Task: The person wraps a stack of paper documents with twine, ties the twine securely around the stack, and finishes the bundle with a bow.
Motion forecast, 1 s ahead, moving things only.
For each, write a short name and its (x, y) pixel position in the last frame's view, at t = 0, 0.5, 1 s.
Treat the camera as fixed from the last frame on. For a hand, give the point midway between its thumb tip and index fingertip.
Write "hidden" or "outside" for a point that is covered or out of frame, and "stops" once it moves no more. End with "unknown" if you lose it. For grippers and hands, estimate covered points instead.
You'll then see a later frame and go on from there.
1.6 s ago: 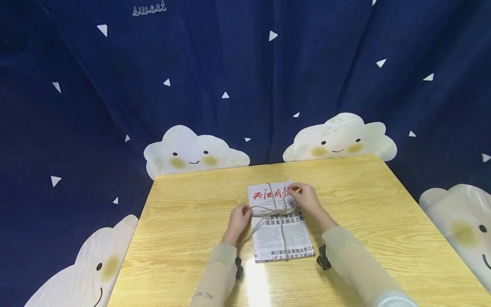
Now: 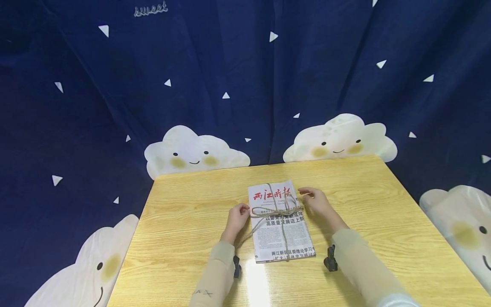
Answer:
left hand: (250, 209) (220, 168) unknown
right hand: (304, 192) (326, 153) unknown

